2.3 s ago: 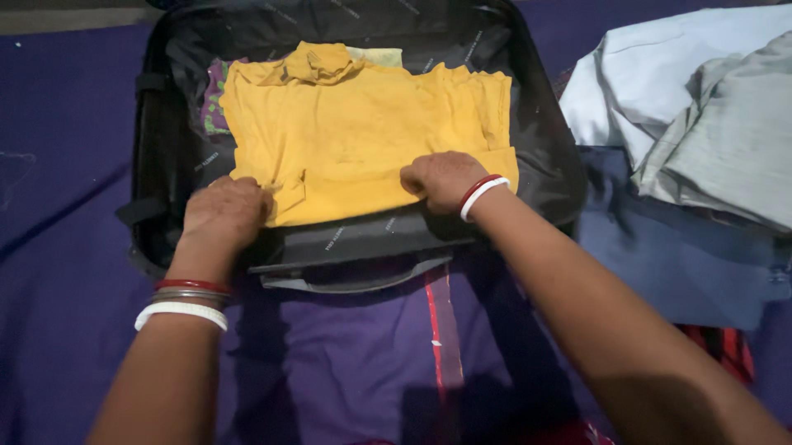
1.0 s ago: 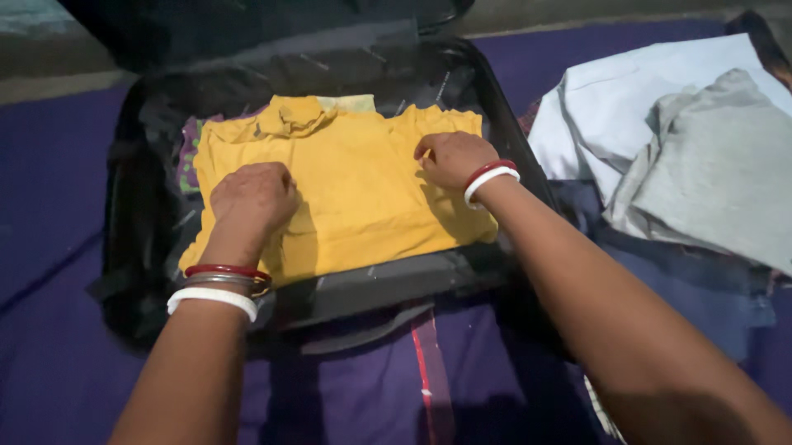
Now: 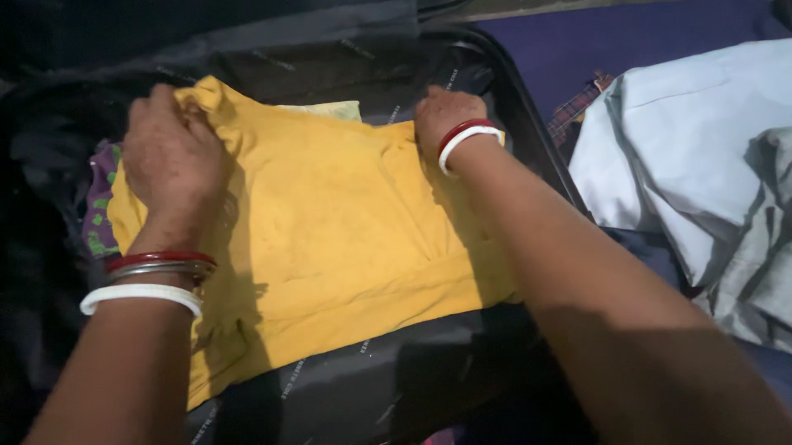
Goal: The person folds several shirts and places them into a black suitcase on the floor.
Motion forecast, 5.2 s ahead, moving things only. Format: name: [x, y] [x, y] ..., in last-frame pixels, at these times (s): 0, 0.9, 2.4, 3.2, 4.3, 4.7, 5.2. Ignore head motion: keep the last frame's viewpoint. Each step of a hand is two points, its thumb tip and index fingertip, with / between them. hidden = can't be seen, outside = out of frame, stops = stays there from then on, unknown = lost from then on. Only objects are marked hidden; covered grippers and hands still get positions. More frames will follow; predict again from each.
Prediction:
bright yellow collared shirt: [324, 235] [332, 231] [338, 266] [337, 254] [337, 260] [340, 255] [338, 263]
left hand: [202, 109]/[183, 102] [92, 148]/[138, 140] [236, 227]/[226, 199] [239, 216]/[223, 201] [204, 304]/[177, 281] [141, 260]/[125, 270] [141, 265]/[143, 241]
right hand: [429, 132]/[428, 115] [486, 97]/[481, 95] [473, 167]/[469, 159] [491, 150]/[495, 133] [276, 284]/[261, 277] [240, 359]/[228, 338] [222, 325]/[225, 296]

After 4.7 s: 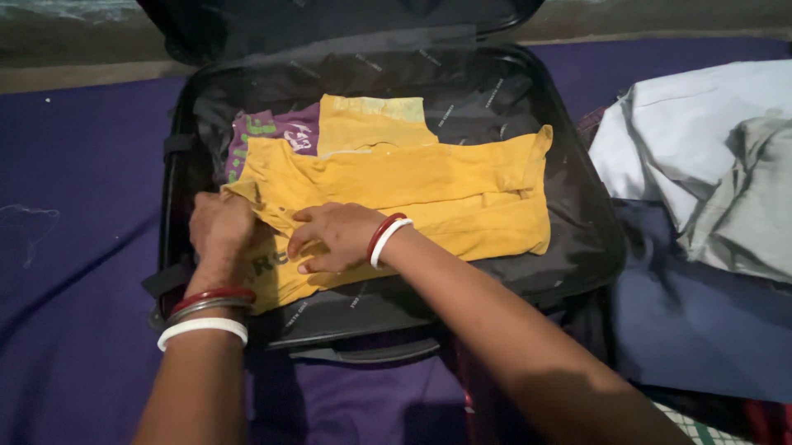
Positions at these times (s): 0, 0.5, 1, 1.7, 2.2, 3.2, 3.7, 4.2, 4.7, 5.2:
bright yellow collared shirt: [390, 208] [389, 211] [387, 207] [387, 209] [387, 212] [380, 218] [380, 216] [376, 214] [372, 208] [379, 204]
left hand: [234, 187]/[218, 196] [237, 188]/[238, 172] [250, 211]/[247, 186] [242, 185]/[206, 183] [252, 207]/[225, 215] [238, 192]/[218, 183] [293, 199]/[277, 188] [420, 171]/[421, 164] [499, 180]/[502, 156] [493, 170]/[493, 146]
right hand: [306, 273]/[296, 257] [297, 240]/[300, 220] [323, 218]/[322, 205] [331, 183]/[332, 165] [330, 208]/[331, 201] [368, 173]/[367, 169] [409, 164]/[407, 143] [512, 168]/[515, 170] [543, 144]/[536, 141] [535, 178]/[530, 171]

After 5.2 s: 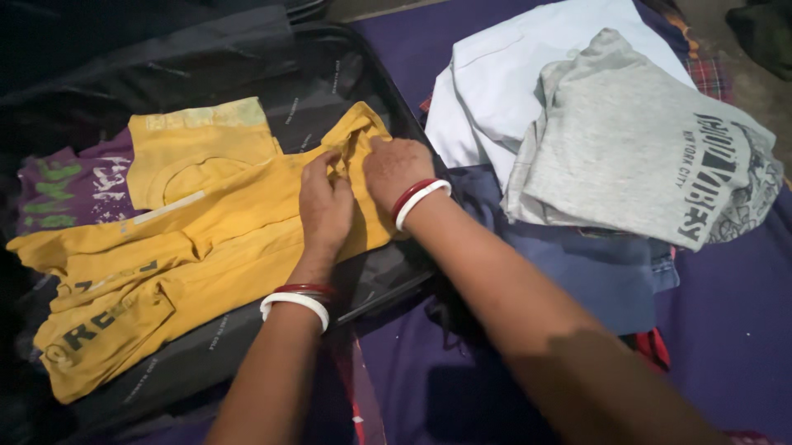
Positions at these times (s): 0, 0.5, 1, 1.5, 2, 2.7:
left hand: [339, 177]/[333, 153] [362, 191]/[362, 174] [355, 185]/[357, 162] [404, 233]/[385, 185] [370, 185]/[357, 176] [356, 125]/[352, 154]
right hand: [381, 177]/[378, 169] [394, 160]/[393, 155] [385, 160]/[388, 158] [399, 148]/[403, 140] [388, 168]/[403, 166] [369, 193]/[396, 189]

